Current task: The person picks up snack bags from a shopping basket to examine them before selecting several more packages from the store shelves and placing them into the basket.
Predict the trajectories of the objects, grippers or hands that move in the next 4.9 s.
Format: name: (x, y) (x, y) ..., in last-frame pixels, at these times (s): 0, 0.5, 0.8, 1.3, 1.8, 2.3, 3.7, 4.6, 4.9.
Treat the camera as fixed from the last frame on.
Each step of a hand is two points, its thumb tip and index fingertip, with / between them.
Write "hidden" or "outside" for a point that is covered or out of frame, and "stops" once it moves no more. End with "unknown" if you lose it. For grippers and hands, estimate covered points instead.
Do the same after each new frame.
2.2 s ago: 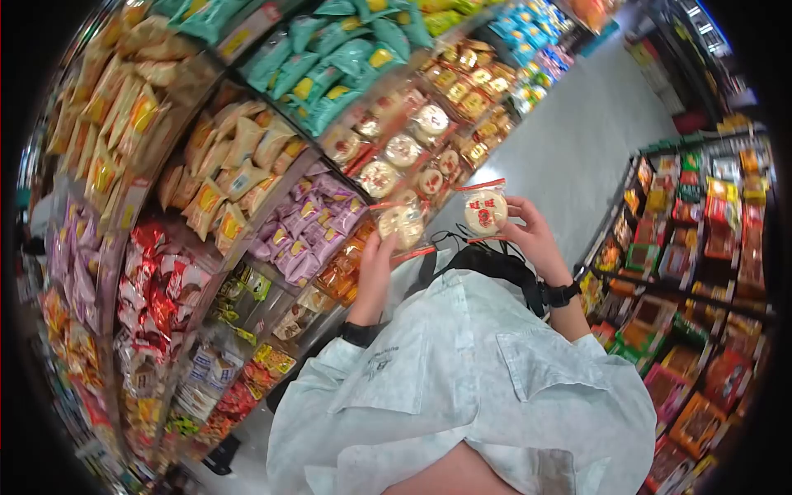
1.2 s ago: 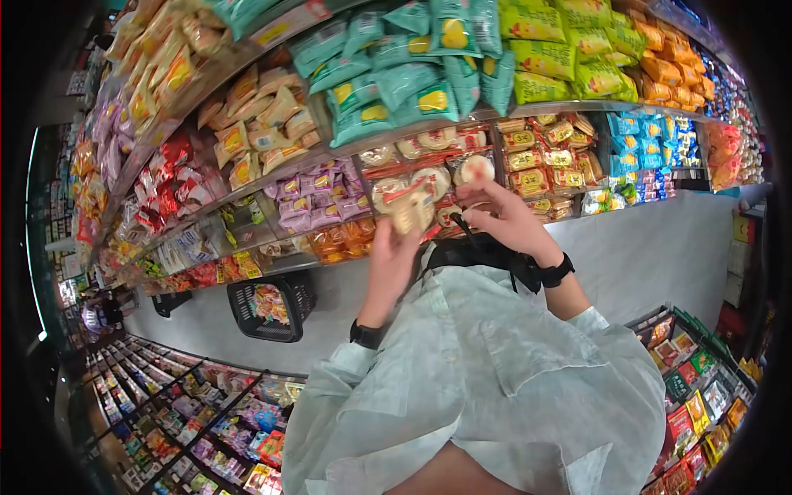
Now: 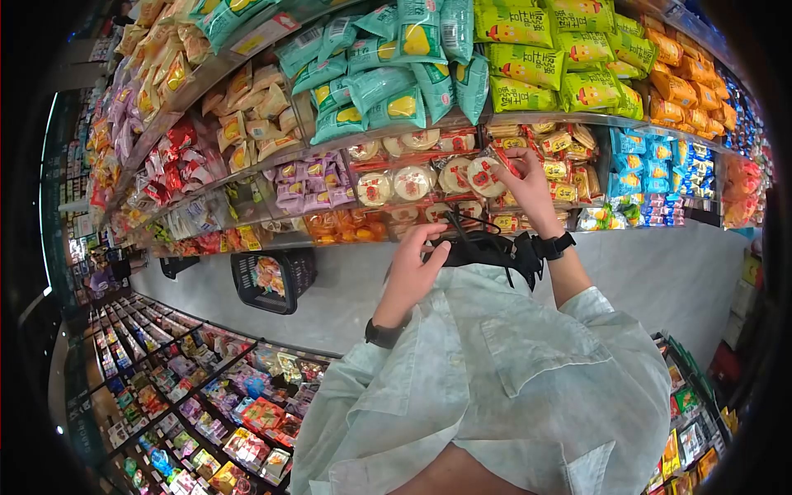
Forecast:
round rice cracker packet: (486, 176) (466, 166) (450, 171) (450, 162) (450, 162) (450, 162) hidden hidden hidden
left hand: (446, 246)/(443, 228) (394, 260)/(392, 244) (367, 281)/(367, 266) (348, 296)/(349, 283) (358, 336)/(356, 325) (368, 380)/(366, 370) (277, 385)/(279, 384) (261, 334)/(260, 328) (268, 326)/(265, 322)
right hand: (496, 169)/(503, 150) (469, 169)/(480, 145) (450, 162)/(458, 146) (431, 213)/(439, 190) (435, 256)/(436, 245) (483, 313)/(486, 309) (275, 284)/(280, 283) (263, 292)/(267, 290) (267, 285)/(270, 277)

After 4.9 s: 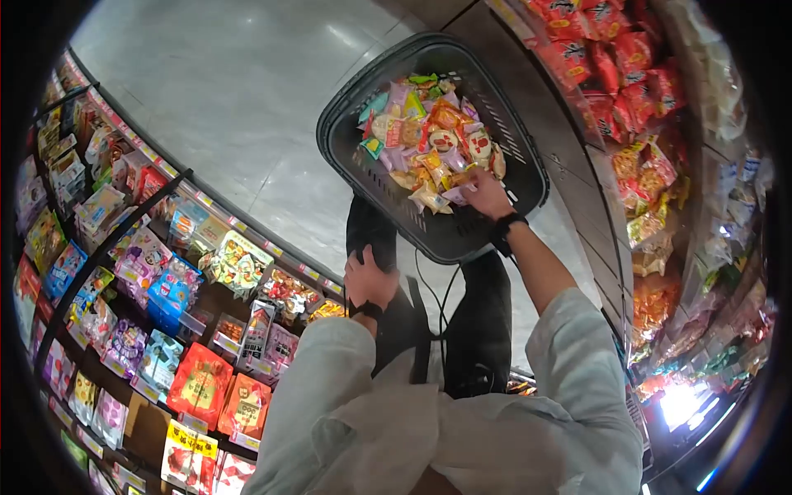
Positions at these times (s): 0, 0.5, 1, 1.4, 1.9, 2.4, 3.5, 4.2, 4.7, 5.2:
light purple snack packet: hidden hidden hidden hidden hidden hidden hidden hidden (566, 281) outside
cream and yellow snack packet: hidden (422, 189) (422, 189) (422, 189) (422, 189) (422, 189) (374, 167) (366, 161) (567, 447) hidden
cream and yellow snack packet: hidden hidden (425, 166) (449, 210) (438, 211) (419, 195) (395, 178) (394, 174) (579, 336) outside
left hand: (393, 271)/(368, 247) (394, 264)/(372, 243) (396, 259)/(374, 239) (395, 260)/(375, 240) (395, 260)/(373, 241) (395, 261)/(374, 242) (388, 263)/(366, 246) (383, 260)/(361, 243) (357, 274)/(343, 245) (348, 373)/(342, 338)
right hand: (461, 191)/(471, 176) (433, 167)/(459, 143) (427, 177)/(443, 142) (456, 226)/(454, 192) (437, 229)/(438, 194) (405, 207)/(430, 187) (376, 188)/(394, 181) (372, 179)/(390, 180) (526, 347)/(557, 270) outside

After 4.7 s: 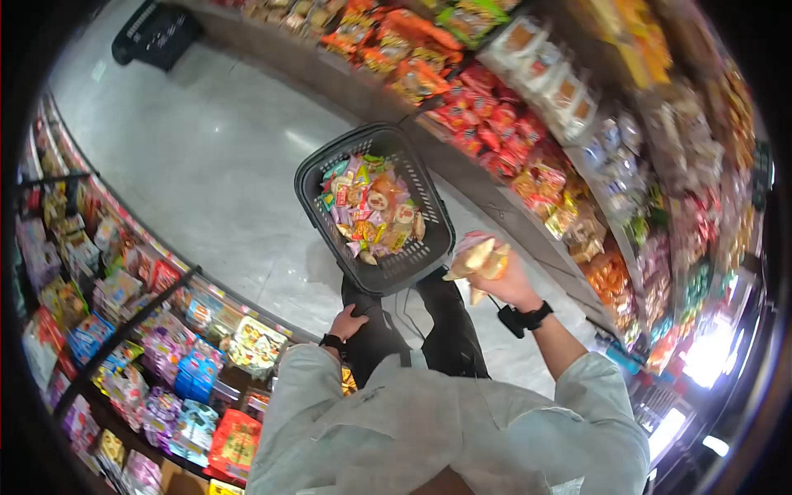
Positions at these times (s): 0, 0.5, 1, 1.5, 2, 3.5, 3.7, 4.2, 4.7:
light purple snack packet: (473, 241) (597, 398) (602, 452) (615, 424) (647, 340) (667, 289) hidden hidden hidden
cream and yellow snack packet: (470, 259) (607, 437) (607, 477) (623, 447) (661, 391) (673, 349) (675, 344) (667, 352) (697, 299)
cream and yellow snack packet: (494, 265) (589, 412) (585, 461) (598, 438) (639, 398) (662, 359) (664, 352) (655, 359) (658, 357)
left hand: (366, 316)/(351, 301) (384, 341)/(376, 320) (572, 478)/(604, 449) (591, 447)/(619, 409) (642, 352)/(646, 332) (662, 308)/(662, 296) (674, 347)/(681, 336) (662, 358)/(666, 346) (695, 301)/(701, 293)
right hand: (469, 278)/(469, 240) (577, 430)/(599, 393) (583, 471)/(602, 448) (598, 449)/(614, 424) (643, 397)/(649, 382) (668, 353)/(668, 347) (669, 349)/(671, 341) (659, 362)/(662, 350) (661, 357)/(666, 347)

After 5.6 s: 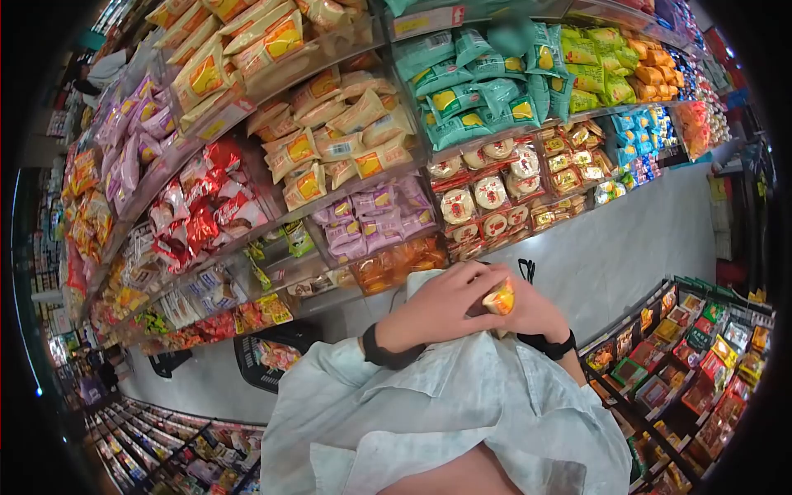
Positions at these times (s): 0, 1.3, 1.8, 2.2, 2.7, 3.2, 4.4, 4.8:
cream and yellow snack packet: (500, 298) (342, 171) (342, 169) (342, 169) (342, 169) (342, 169) hidden hidden
light purple snack packet: hidden (518, 284) (487, 274) (438, 283) (404, 196) (407, 198) hidden hidden
left hand: (499, 318)/(507, 276) (329, 183)/(317, 164) (382, 240)/(373, 220) (436, 307)/(438, 264) (414, 217)/(374, 190) (407, 296)/(393, 281) (385, 437)/(385, 436) (397, 440)/(398, 439)
right hand: (483, 318)/(481, 277) (517, 301)/(522, 274) (485, 288)/(493, 262) (447, 297)/(451, 273) (475, 317)/(478, 298) (519, 328)/(518, 312) (436, 358)/(438, 353) (362, 367)/(365, 363)

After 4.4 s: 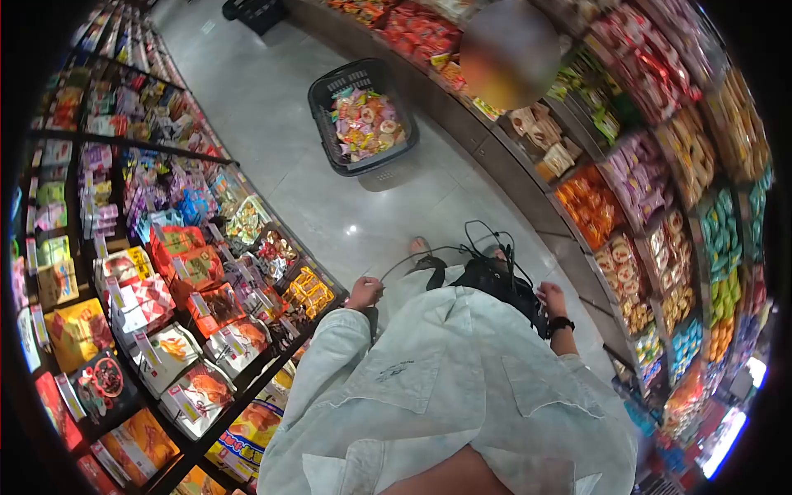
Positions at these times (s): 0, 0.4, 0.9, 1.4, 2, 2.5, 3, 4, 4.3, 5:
bunch of assorted snack packets: hidden hidden hidden (358, 90) (352, 94) (334, 90) (326, 95) (348, 109) (345, 106) (352, 106)
left hand: (382, 284)/(378, 282) (365, 298)/(363, 299) (317, 221)/(322, 227) (322, 161)/(308, 161) (315, 152)/(303, 148) (320, 159)/(308, 155) stops
right hand: (543, 282)/(540, 283) (503, 215)/(502, 217) (440, 107)/(440, 110) (391, 107)/(392, 108) (362, 115)/(373, 96) (347, 112)/(352, 97) (337, 115)/(341, 99) (358, 128)/(365, 117) (357, 128)/(363, 116) (360, 127)/(371, 115)

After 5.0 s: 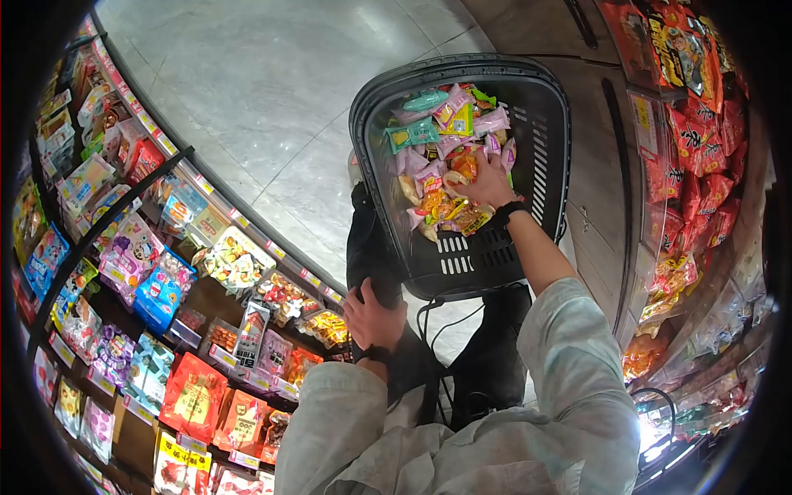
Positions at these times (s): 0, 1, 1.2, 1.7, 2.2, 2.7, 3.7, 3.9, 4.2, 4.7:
bunch of assorted snack packets: (463, 168) (515, 339) hidden hidden outside outside (611, 494) (619, 485) (631, 474) (644, 465)
light purple snack packet: (501, 152) (547, 218) (619, 485) hidden outside outside (637, 444) (652, 432) (662, 415) (662, 405)
left hand: (398, 301)/(366, 279) (378, 294)/(344, 267) (366, 305)/(339, 263) outside outside outside (630, 441)/(642, 434) (645, 431)/(657, 425) (657, 412)/(668, 406) (657, 398)/(665, 394)
right hand: (456, 191)/(474, 151) (497, 317)/(523, 256) outside/(553, 494) outside outside outside (593, 492)/(610, 478) (602, 483)/(618, 471) (615, 472)/(627, 461) (630, 465)/(638, 452)

